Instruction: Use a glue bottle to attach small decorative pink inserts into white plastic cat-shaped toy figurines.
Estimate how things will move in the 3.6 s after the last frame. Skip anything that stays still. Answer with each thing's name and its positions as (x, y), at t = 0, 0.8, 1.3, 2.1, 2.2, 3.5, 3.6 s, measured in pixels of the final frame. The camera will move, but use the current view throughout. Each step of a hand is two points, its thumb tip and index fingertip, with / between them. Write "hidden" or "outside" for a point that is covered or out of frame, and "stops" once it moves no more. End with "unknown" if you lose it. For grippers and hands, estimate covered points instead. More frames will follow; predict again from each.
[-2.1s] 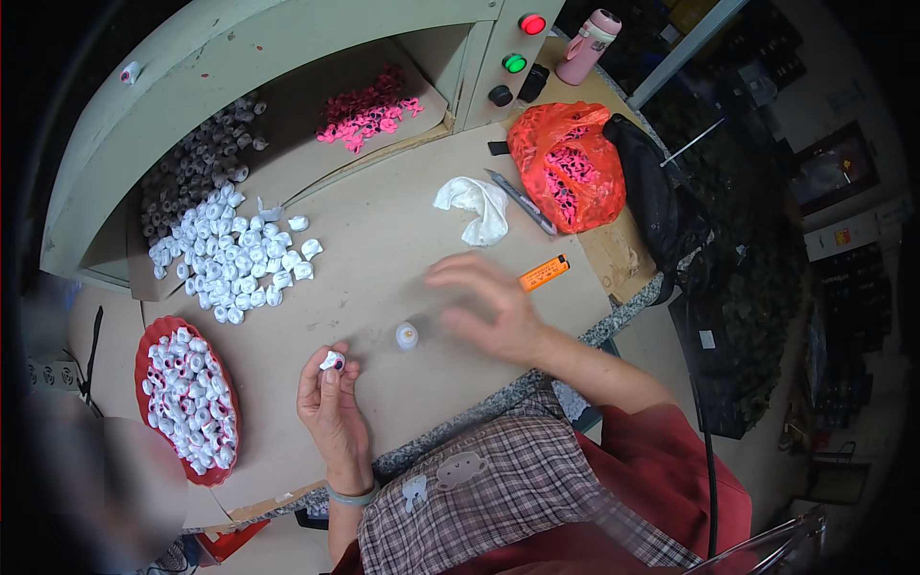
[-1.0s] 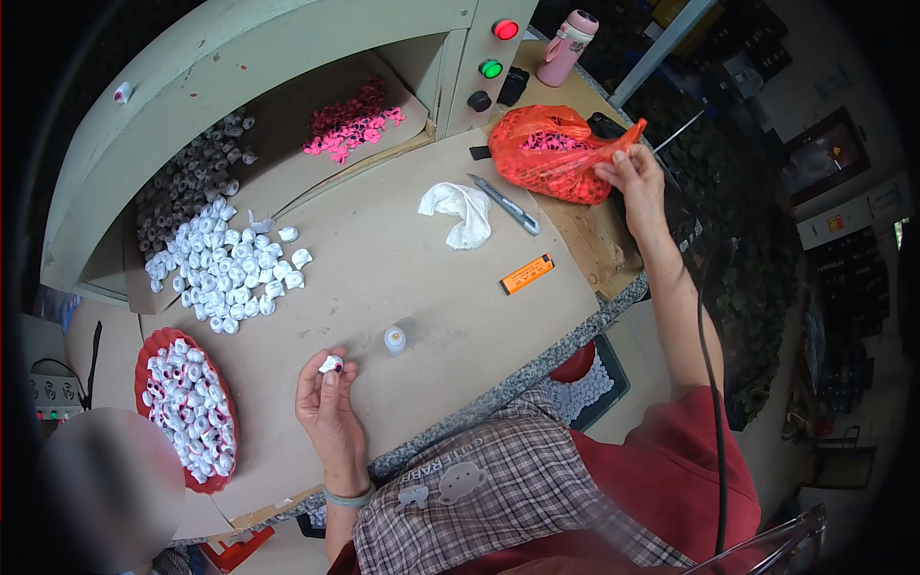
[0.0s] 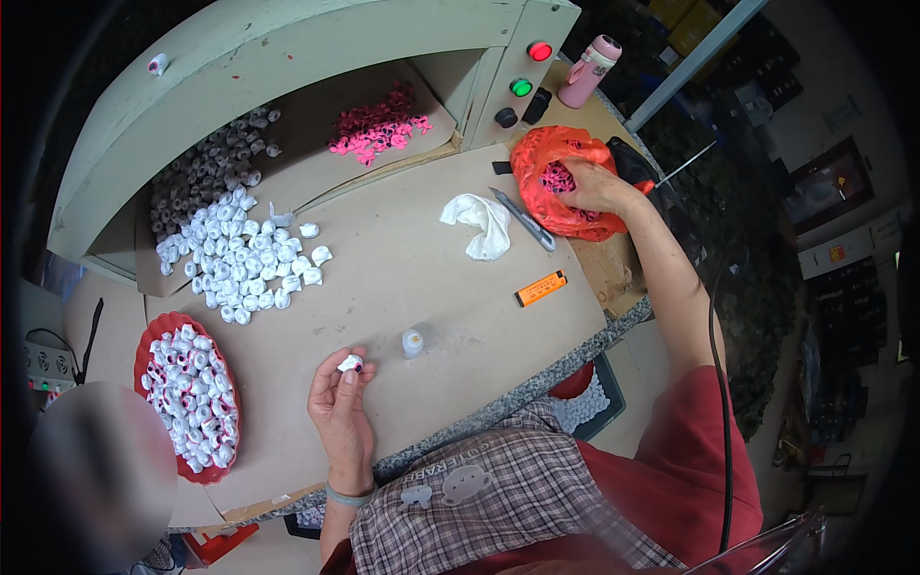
handful of pink inserts: hidden hidden hidden (586, 178) (588, 177) (414, 135) (407, 126)
right hand: (554, 199)/(560, 159) (545, 196)/(559, 170) (547, 193)/(563, 172) (577, 173)/(575, 153) (580, 176)/(578, 155) (412, 100)/(398, 104) (401, 93)/(389, 97)

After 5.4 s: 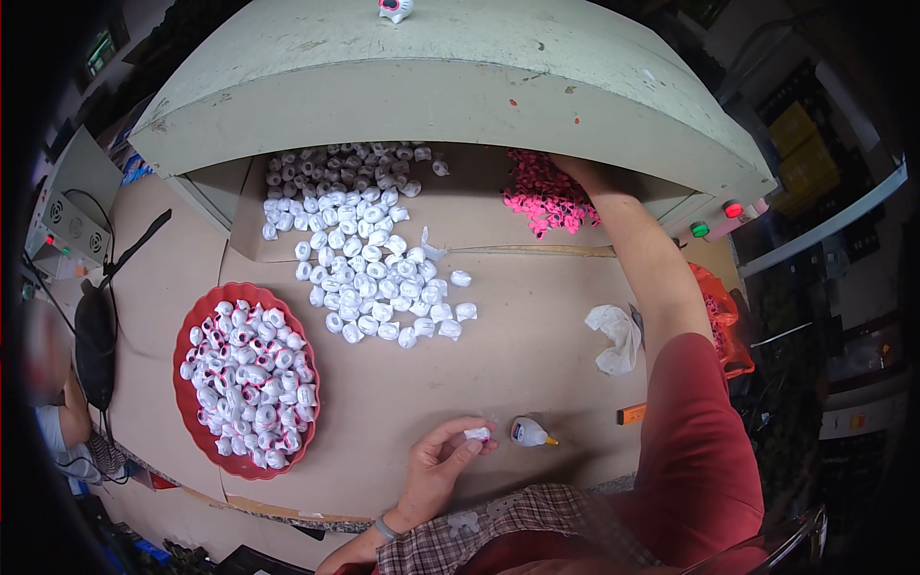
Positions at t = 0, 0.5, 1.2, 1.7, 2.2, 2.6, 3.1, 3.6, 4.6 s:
glue bottle with yellow nozzle: (529, 431) (529, 431) (529, 431) (529, 431) (521, 432) (554, 404) (576, 387) (579, 401) (567, 416)
white cat figurine with pink insert: (477, 434) (477, 434) (455, 425) (458, 440) (451, 435) (239, 423) hidden hidden hidden
white cat figurine: hidden hidden hidden hidden hidden hidden hidden (422, 381) (468, 446)
left hand: (476, 443)/(482, 422) (477, 442)/(483, 422) (451, 433)/(455, 406) (445, 447)/(460, 417) (448, 447)/(449, 415) (255, 426)/(239, 400) (411, 348)/(420, 324) (415, 388)/(427, 367) (460, 458)/(468, 427)
right hand: (548, 125)/(552, 112) (546, 129)/(549, 121) (574, 314)/(562, 304) (556, 430)/(544, 397) (532, 434)/(522, 412) (552, 410)/(550, 385) (586, 387)/(566, 366) stops

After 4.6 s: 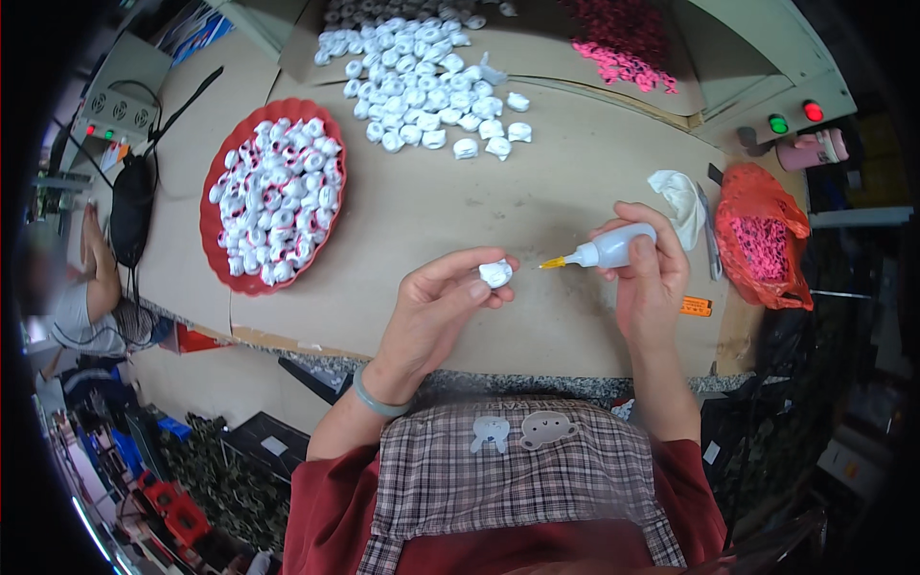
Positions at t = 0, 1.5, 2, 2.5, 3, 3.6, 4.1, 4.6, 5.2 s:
glue bottle with yellow nozzle: (617, 247) (586, 277) stops
right hand: (639, 235)/(619, 206) (590, 283)/(596, 236) (587, 290)/(600, 240) (589, 289)/(604, 242) (582, 289)/(597, 244) (583, 289)/(599, 242) (590, 287)/(604, 240) (584, 291)/(598, 241) (578, 287)/(592, 243)

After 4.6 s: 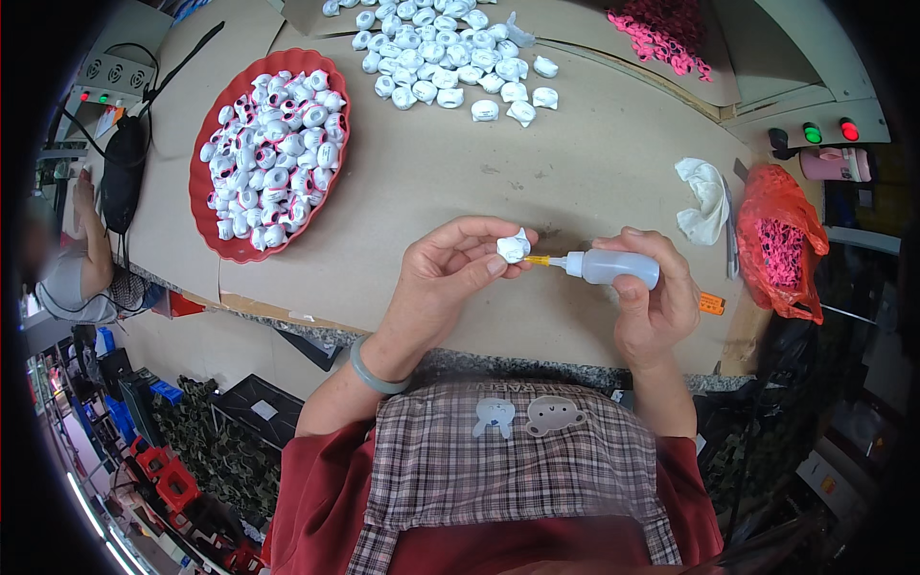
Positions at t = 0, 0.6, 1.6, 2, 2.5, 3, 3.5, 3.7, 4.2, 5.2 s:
glue bottle with yellow nozzle: (615, 267) (612, 266) (615, 265) (608, 265) (624, 259) (623, 262) (618, 264) (615, 263) (618, 259) (650, 161)
right hand: (611, 281)/(628, 227) (603, 276)/(622, 228) (605, 276)/(628, 231) (599, 276)/(621, 232) (631, 268)/(640, 222) (626, 269)/(639, 226) (617, 273)/(634, 227) (618, 270)/(628, 224) (627, 267)/(631, 220) (633, 171)/(656, 151)

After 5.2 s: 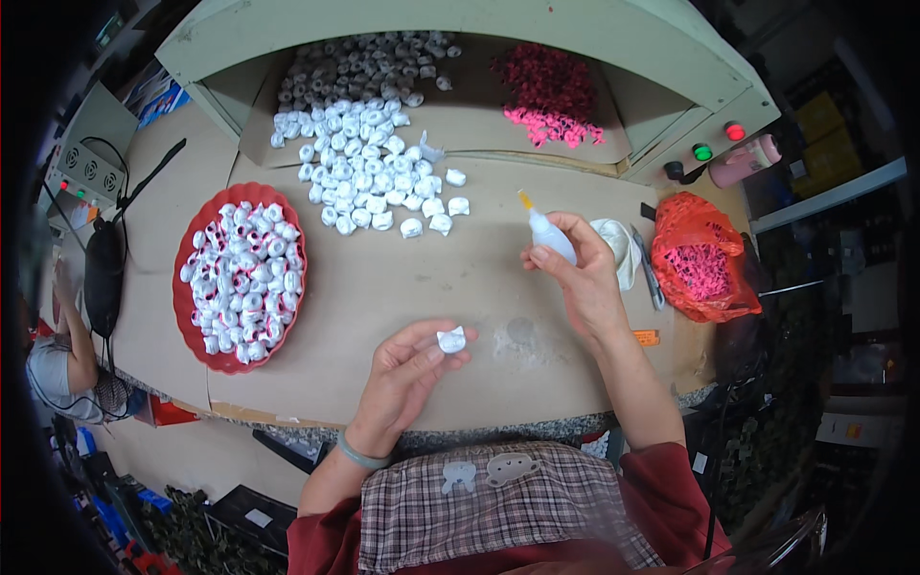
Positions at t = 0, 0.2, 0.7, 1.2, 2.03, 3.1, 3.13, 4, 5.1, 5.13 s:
glue bottle with yellow nozzle: (551, 239) (583, 182) (551, 139) (581, 181) (526, 326) (512, 345) stops
small pink sunglasses-shaped insert: hidden hidden hidden (535, 181) (472, 352) (461, 355) (461, 355) hidden (456, 356) (456, 356)
left hand: (440, 349)/(453, 322) (442, 351)/(455, 325) (446, 351)/(458, 325) (444, 348)/(459, 322) (459, 358)/(466, 327) (459, 360)/(461, 334) (458, 360)/(460, 334) (455, 357)/(455, 334) stops
right hand: (538, 251)/(555, 228) (555, 187)/(562, 173) (538, 143)/(553, 138) (542, 190)/(544, 187) (485, 349)/(498, 334) (469, 352)/(489, 341) (468, 352)/(488, 341) (463, 350)/(485, 340) (464, 359)/(472, 337) (465, 359)/(472, 337)

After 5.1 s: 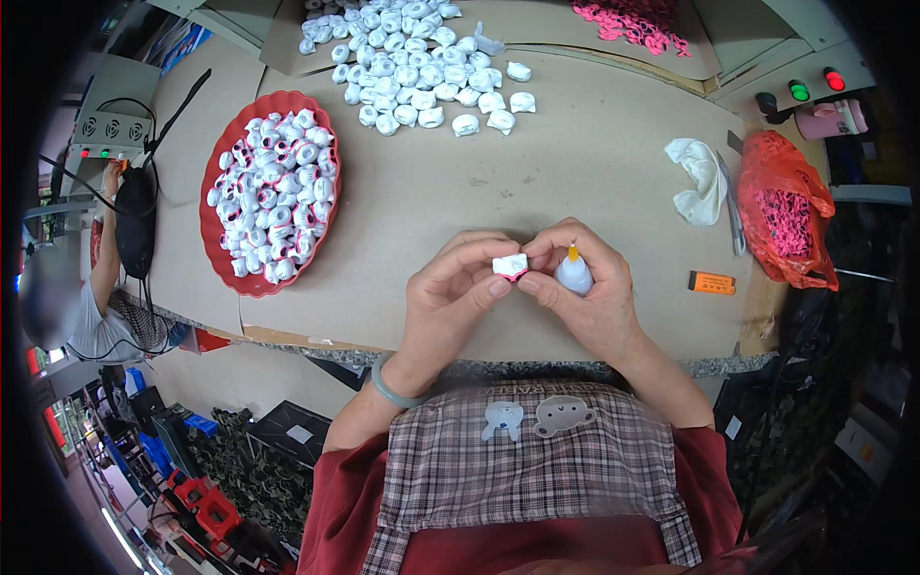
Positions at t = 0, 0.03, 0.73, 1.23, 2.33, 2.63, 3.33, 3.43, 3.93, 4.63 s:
glue bottle with yellow nozzle: (574, 273) (573, 273) (587, 251) (610, 250) (607, 241) (630, 233) (618, 262) (617, 262) (610, 265) (609, 263)
white cat figurine: (509, 266) (510, 266) (490, 257) hidden hidden hidden hidden hidden hidden hidden
white cat figurine: (466, 125) (466, 125) (466, 125) (466, 125) (501, 236) (508, 244) (508, 247) (507, 248) (505, 248) (514, 252)
small pink sunglasses-shaped insert: (512, 277) (512, 278) (488, 257) hidden hidden hidden hidden hidden hidden hidden
left hand: (505, 286)/(510, 245) (506, 286)/(510, 245) (470, 260)/(494, 240) (276, 197)/(244, 170) (492, 244)/(512, 211) (505, 266)/(510, 225) (507, 271)/(515, 226) (506, 270)/(514, 225) (505, 268)/(511, 224) (512, 270)/(520, 234)
right hand: (522, 282)/(533, 256) (522, 282)/(533, 256) (549, 256)/(542, 240) (575, 246)/(567, 243) (592, 249)/(590, 212) (611, 241)/(627, 192) (619, 269)/(631, 213) (622, 272)/(632, 213) (611, 281)/(621, 220) (611, 275)/(621, 219)

